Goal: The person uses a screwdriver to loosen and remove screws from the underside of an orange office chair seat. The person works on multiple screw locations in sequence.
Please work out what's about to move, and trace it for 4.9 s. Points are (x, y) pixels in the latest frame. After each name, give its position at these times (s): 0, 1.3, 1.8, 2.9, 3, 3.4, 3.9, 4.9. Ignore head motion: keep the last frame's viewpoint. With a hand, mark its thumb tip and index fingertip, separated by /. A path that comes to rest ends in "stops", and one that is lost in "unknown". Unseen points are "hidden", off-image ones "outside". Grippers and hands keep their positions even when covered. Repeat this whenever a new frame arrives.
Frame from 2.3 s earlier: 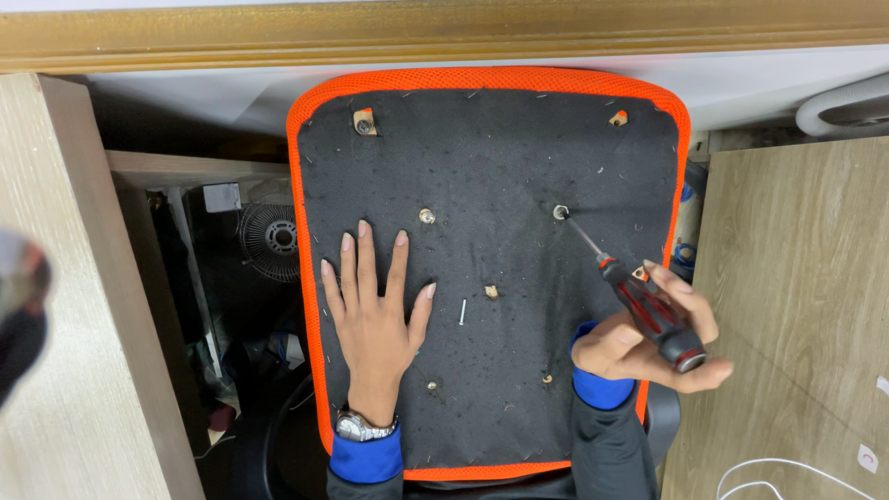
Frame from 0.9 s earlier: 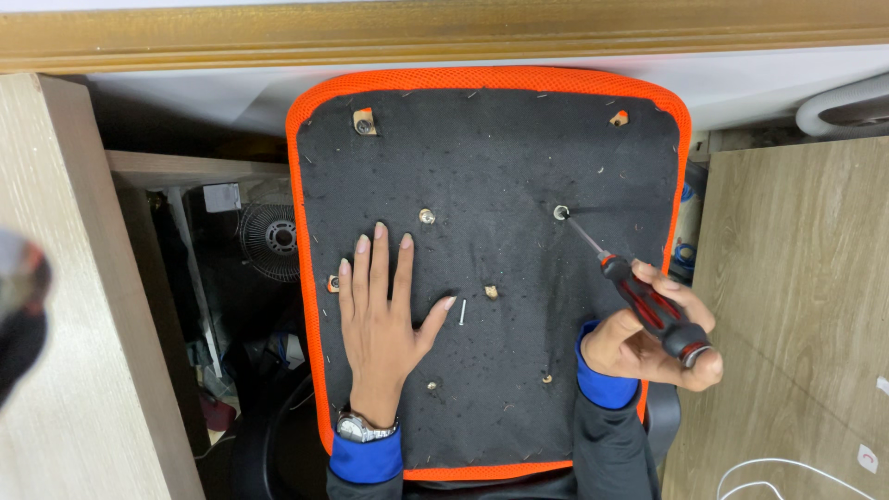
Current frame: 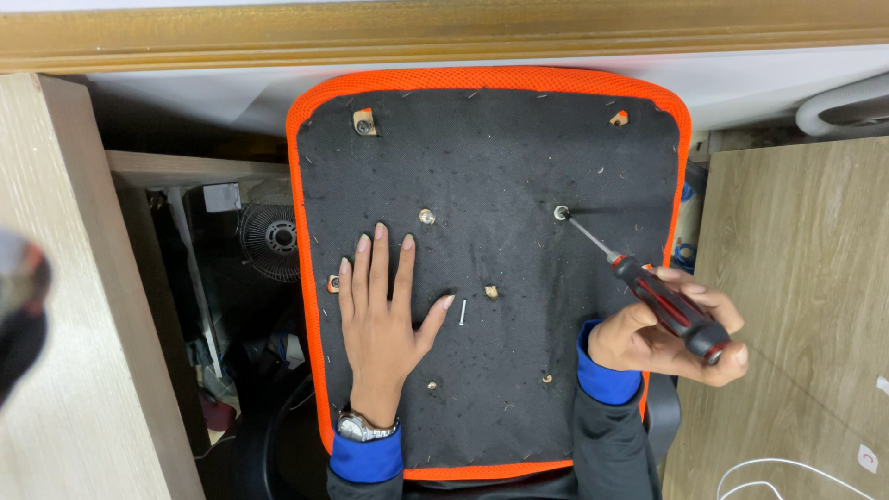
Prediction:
red and black screwdriver: (650, 290) (694, 237) (609, 259) (478, 308) (477, 308) (479, 300) (489, 292) (484, 294)
right hand: (673, 297)/(763, 347) (717, 238)/(801, 248) (603, 263)/(720, 272) (527, 374)/(496, 303) (527, 378)/(490, 302) (483, 301)/(534, 359) (499, 299)/(545, 346) (493, 299)/(546, 352)

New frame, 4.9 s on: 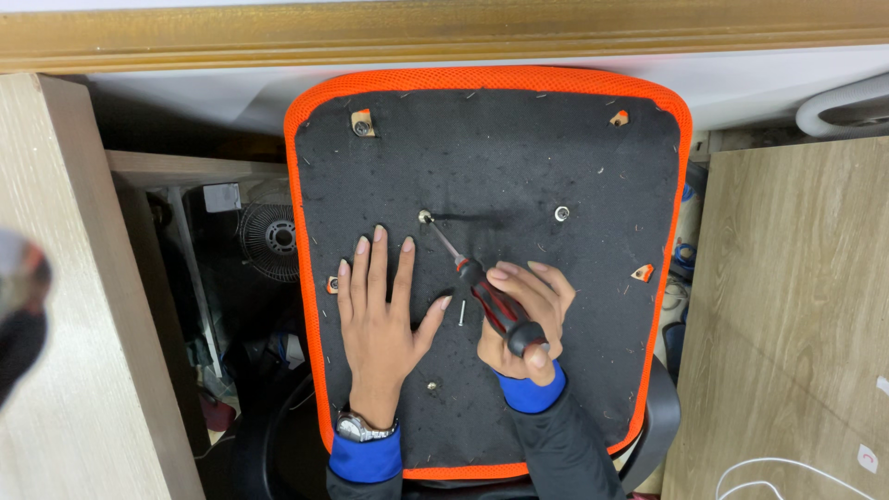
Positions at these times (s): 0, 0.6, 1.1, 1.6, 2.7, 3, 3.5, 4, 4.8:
right hand: (496, 297)/(549, 349) (491, 306)/(563, 350) (505, 300)/(571, 341) (487, 301)/(542, 349) (474, 301)/(534, 358) (486, 304)/(558, 353) (467, 300)/(529, 360) (478, 313)/(549, 347) (498, 312)/(572, 343)

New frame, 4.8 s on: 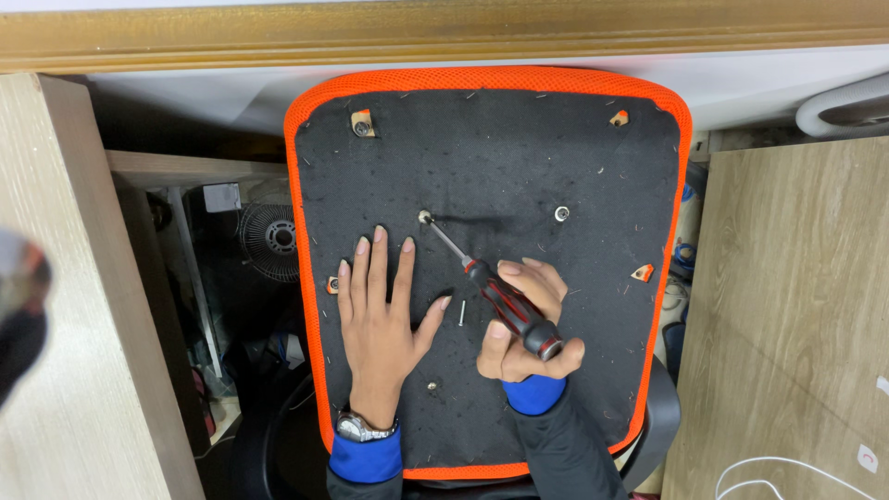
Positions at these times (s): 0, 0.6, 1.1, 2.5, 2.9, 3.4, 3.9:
red and black screwdriver: (496, 292) (476, 304) (462, 313) (485, 300) (484, 301) (494, 293) (485, 301)
right hand: (498, 311)/(573, 343) (464, 310)/(515, 361) (446, 344)/(477, 328) (482, 314)/(549, 360) (475, 317)/(527, 363) (497, 320)/(568, 346) (487, 321)/(551, 361)

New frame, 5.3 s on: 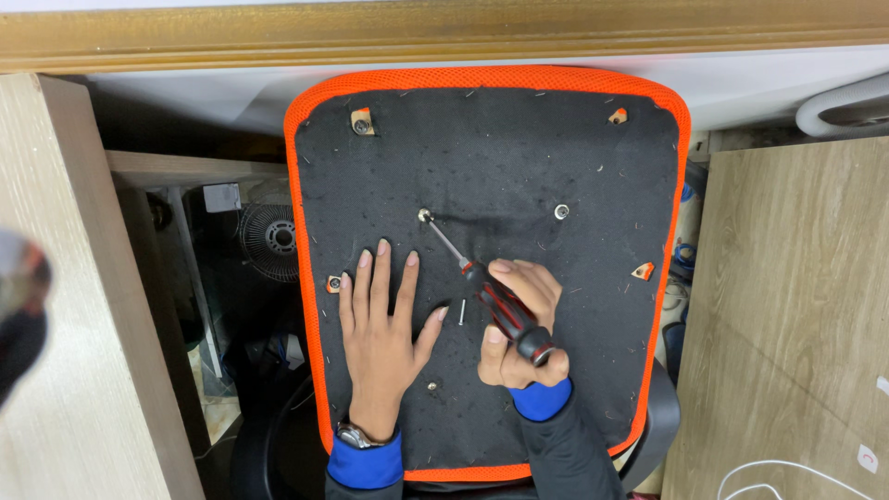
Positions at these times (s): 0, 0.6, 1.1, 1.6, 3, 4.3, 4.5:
red and black screwdriver: (490, 293) (471, 306) (489, 293) (493, 291) (499, 289) (483, 303) (477, 305)
right hand: (496, 313)/(565, 351) (467, 315)/(517, 363) (493, 315)/(557, 347) (497, 306)/(571, 350) (499, 299)/(573, 336) (480, 309)/(541, 362) (473, 313)/(525, 373)

